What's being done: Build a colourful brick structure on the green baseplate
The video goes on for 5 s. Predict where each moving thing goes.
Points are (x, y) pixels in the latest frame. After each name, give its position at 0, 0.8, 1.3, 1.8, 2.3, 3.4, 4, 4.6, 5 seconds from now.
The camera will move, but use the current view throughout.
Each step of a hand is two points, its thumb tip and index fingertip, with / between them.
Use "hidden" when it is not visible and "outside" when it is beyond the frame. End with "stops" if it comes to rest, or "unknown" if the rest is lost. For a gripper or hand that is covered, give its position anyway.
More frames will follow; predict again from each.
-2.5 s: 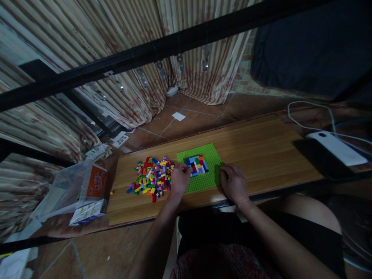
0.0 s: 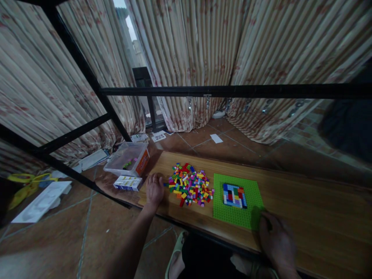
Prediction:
left hand: (162, 179)/(160, 175) (162, 173)/(164, 169) stops
right hand: (263, 220)/(262, 215) (265, 218)/(264, 216) (194, 211)/(191, 207) (185, 212)/(183, 211) (198, 200)/(198, 190) (200, 196)/(199, 192) (195, 196)/(198, 189) (197, 195)/(199, 189) (201, 192)/(201, 193)

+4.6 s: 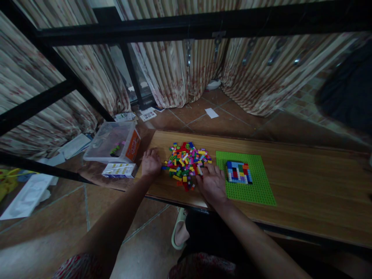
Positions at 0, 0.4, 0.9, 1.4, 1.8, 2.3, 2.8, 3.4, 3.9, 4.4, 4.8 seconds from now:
white brick: hidden hidden (202, 172) (197, 178) (194, 178) (191, 173) (192, 172) hidden hidden hidden hidden
yellow brick: hidden hidden (205, 170) (201, 181) (199, 182) (198, 177) (198, 177) hidden hidden hidden hidden
left hand: (157, 156)/(159, 150) (157, 156)/(159, 151) (159, 156)/(158, 152) (201, 179)/(200, 184) (200, 180)/(200, 186) (198, 174)/(197, 181) (200, 172)/(197, 181) (196, 166)/(195, 170) (198, 167)/(198, 168) (192, 166)/(192, 168) (191, 172)/(187, 169)
right hand: (198, 176)/(200, 169) (204, 172)/(202, 174) (209, 172)/(205, 179) (203, 174)/(200, 175) (200, 173)/(201, 179) (197, 169)/(197, 177) (199, 169)/(201, 179) (203, 167)/(199, 167) (197, 170)/(196, 177) (201, 167)/(199, 169) (200, 168)/(197, 165)

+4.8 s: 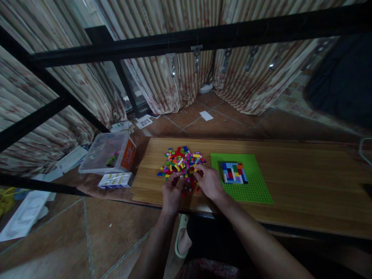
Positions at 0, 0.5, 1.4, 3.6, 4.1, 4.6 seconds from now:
magenta brick: hidden hidden (194, 177) (249, 191) hidden hidden
left hand: (186, 177)/(183, 174) (184, 180)/(184, 176) (196, 178)/(199, 179) unknown
right hand: (196, 172)/(192, 169) (187, 165)/(190, 169) (195, 175)/(195, 179) (255, 186)/(251, 189) (237, 160)/(229, 153) (226, 161)/(220, 153)

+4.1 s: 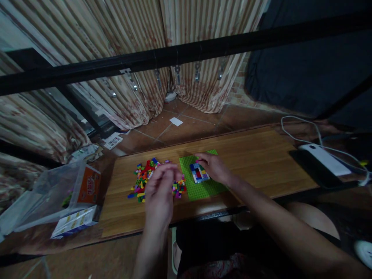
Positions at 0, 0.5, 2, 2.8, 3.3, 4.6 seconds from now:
magenta brick: hidden hidden (185, 165) (194, 163) hidden (191, 170)
left hand: (174, 171)/(176, 165) (190, 171)/(190, 163) (183, 165)/(184, 160) (185, 162)/(189, 161) (189, 174)/(190, 164) (191, 175)/(190, 165)
right hand: (200, 162)/(193, 157) (194, 164)/(187, 158) (196, 159)/(191, 159) (196, 163)/(195, 163) (193, 168)/(191, 168) (194, 171)/(193, 172)

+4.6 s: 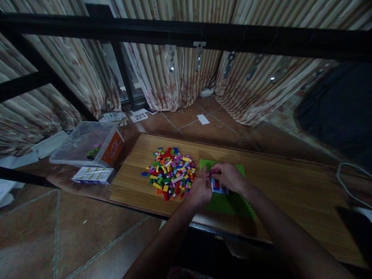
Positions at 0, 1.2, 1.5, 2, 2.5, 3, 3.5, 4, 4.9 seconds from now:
pink brick: hidden hidden hidden hidden hidden hidden hidden (179, 190) (221, 194)
left hand: (210, 179)/(210, 168) (164, 158)/(169, 153) (176, 161)/(176, 161) (178, 163)/(178, 162) (190, 186)/(186, 188) (186, 196)/(182, 200) (176, 192)/(174, 192) (180, 191)/(181, 186) (224, 194)/(218, 183)
right hand: (212, 176)/(211, 176) (219, 190)/(215, 186) (217, 209)/(213, 205) (215, 212)/(210, 208) (191, 186)/(188, 184) (181, 193)/(180, 195) (184, 176)/(183, 176) (184, 191)/(180, 186) (220, 202)/(216, 192)

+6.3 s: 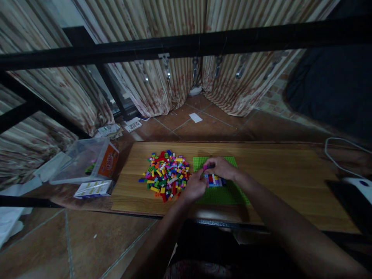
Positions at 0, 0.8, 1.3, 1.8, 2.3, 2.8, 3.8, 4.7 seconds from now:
long white brick: hidden hidden hidden (168, 176) (224, 165) (213, 166) (210, 171) (209, 172)
left hand: (208, 180)/(212, 174) (127, 185)/(124, 177) (131, 181)/(131, 176) stops
right hand: (205, 172)/(204, 170) (200, 201)/(196, 199) (172, 184)/(170, 187) (167, 180)/(167, 179) (227, 167)/(224, 162) (215, 168)/(212, 168) (209, 178)/(208, 166) (208, 179)/(208, 166)

